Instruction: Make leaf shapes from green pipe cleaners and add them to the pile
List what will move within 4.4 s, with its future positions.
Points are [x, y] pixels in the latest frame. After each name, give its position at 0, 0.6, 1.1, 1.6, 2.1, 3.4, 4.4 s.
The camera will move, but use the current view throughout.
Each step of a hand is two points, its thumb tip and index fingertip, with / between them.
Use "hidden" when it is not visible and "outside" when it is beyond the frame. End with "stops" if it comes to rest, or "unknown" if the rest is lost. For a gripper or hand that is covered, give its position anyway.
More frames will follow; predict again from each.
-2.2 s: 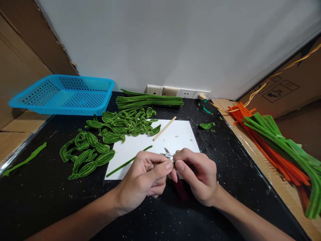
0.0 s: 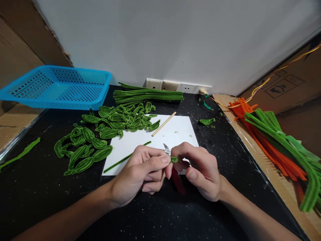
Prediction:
green pipe cleaner leaf: [173, 160] [171, 157] [169, 154] [173, 159] [174, 175] [170, 174] [174, 158]
left hand: [173, 155]/[167, 177] [171, 154]/[165, 174] [168, 151]/[163, 170] [172, 156]/[166, 176] [175, 171]/[162, 186] [168, 167]/[154, 182] [172, 155]/[168, 176]
right hand: [184, 172]/[174, 167] [187, 144]/[186, 149] [192, 142]/[194, 153] [177, 161]/[172, 159] [176, 173]/[175, 180] [179, 175]/[170, 182] [186, 152]/[182, 161]

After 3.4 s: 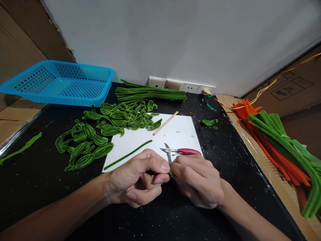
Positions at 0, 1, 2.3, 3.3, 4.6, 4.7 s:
green pipe cleaner leaf: [171, 174] [175, 158] [171, 150] [169, 148] stops
left hand: [169, 166]/[155, 181] [174, 155]/[169, 176] [168, 155]/[166, 163] [165, 142]/[165, 146] [173, 145]/[169, 147] [172, 145]/[171, 146]
right hand: [180, 175]/[171, 182] [188, 152]/[183, 161] [163, 148]/[171, 159] [175, 144]/[176, 160] [168, 148]/[168, 151] [169, 146]/[167, 153]

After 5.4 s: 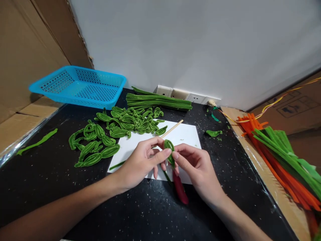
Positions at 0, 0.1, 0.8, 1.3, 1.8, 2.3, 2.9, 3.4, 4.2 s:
green pipe cleaner leaf: [170, 152] [169, 150] [168, 153] [170, 157] [176, 148] [179, 161] [180, 159] [182, 162] [178, 165]
left hand: [177, 152]/[171, 152] [177, 153]/[171, 155] [172, 152]/[167, 157] [177, 154]/[173, 160] [179, 160]/[172, 167] [180, 164]/[176, 172] [175, 159]/[168, 168] [176, 160]/[169, 171] [177, 162]/[170, 170]
right hand: [171, 153]/[170, 158] [172, 154]/[170, 151] [172, 155]/[169, 157] [173, 152]/[172, 153] [182, 147]/[180, 146] [181, 145]/[188, 170] [184, 150]/[195, 173] [189, 152]/[196, 173] [181, 153]/[187, 173]

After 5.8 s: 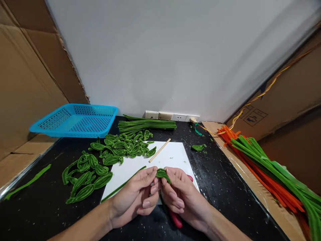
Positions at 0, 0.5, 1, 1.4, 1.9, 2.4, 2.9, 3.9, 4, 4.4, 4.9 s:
green pipe cleaner leaf: [162, 174] [162, 174] [163, 181] [159, 168] [161, 176] [162, 176] [146, 158] hidden hidden hidden hidden
short green pipe cleaner piece: [159, 199] [159, 199] [159, 199] [159, 199] [159, 199] [159, 199] [159, 199] [159, 199] [151, 194] [158, 175] [150, 177]
left hand: [159, 172]/[156, 183] [158, 171]/[154, 185] [160, 177]/[162, 185] [157, 169]/[160, 175] [159, 182]/[150, 196] [165, 183]/[156, 197] [149, 158]/[148, 173] [145, 161]/[149, 163] [145, 163]/[149, 164] [143, 157]/[149, 161] [158, 171]/[159, 174]
right hand: [166, 168]/[165, 186] [167, 169]/[171, 193] [164, 168]/[170, 201] [168, 161]/[165, 182] [161, 178]/[157, 178] [161, 179]/[157, 168] [164, 179]/[156, 175] [153, 199]/[162, 197] [156, 198]/[160, 198] [161, 173]/[165, 181] [159, 172]/[160, 172]

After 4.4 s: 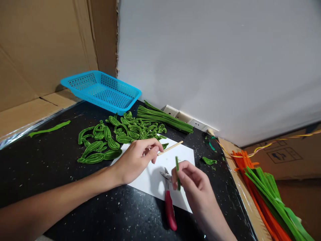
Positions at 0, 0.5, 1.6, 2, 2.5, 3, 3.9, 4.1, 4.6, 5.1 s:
short green pipe cleaner piece: [178, 173] [169, 172] [177, 169] [174, 167] [174, 170] [177, 169] [176, 170] [176, 169] [176, 166] [180, 172]
left hand: [161, 148]/[163, 154] [173, 168]/[171, 171] [170, 170]/[166, 173] [170, 158]/[162, 169] [171, 162]/[164, 170] [171, 163]/[164, 171] [170, 164]/[163, 173] [169, 162]/[161, 170] [176, 169]/[166, 165] [175, 162]/[170, 165]
right hand: [175, 172]/[175, 180] [173, 169]/[170, 169] [180, 168]/[179, 163] [177, 171]/[175, 169] [178, 176]/[176, 182] [179, 175]/[178, 182] [177, 172]/[177, 182] [177, 173]/[177, 183] [177, 174]/[174, 184] [176, 177]/[175, 166]

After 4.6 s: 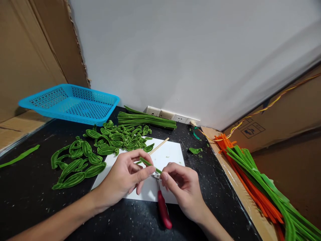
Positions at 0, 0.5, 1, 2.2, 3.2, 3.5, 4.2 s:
left hand: [158, 168]/[151, 166] [155, 161]/[154, 166] [155, 162]/[156, 162] [158, 165]/[160, 163] [157, 167]/[157, 155] [155, 165]/[158, 151] [156, 165]/[150, 163]
right hand: [161, 172]/[161, 183] [160, 175]/[158, 165] [153, 186]/[146, 181] [164, 175]/[162, 177] [177, 161]/[170, 155] [161, 173]/[157, 162] [172, 159]/[168, 152]

